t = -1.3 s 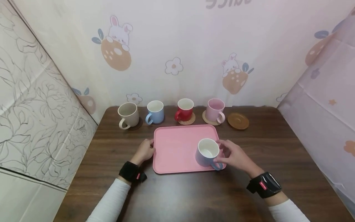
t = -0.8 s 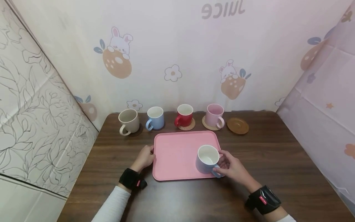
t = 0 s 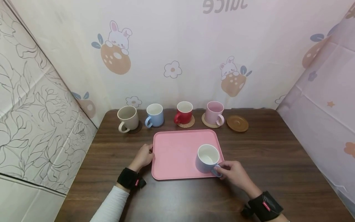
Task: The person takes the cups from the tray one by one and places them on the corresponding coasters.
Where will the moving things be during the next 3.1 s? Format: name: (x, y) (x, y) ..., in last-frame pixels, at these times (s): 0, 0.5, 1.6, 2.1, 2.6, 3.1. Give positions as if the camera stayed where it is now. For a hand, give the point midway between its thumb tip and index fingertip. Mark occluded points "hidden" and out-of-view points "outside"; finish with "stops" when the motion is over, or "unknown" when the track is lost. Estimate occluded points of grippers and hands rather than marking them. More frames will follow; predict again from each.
large light blue mug with white interior: (207, 159) (208, 159) (235, 128) (242, 119) stops
right hand: (221, 170) (222, 168) (250, 136) (256, 124) (252, 121) (253, 122)

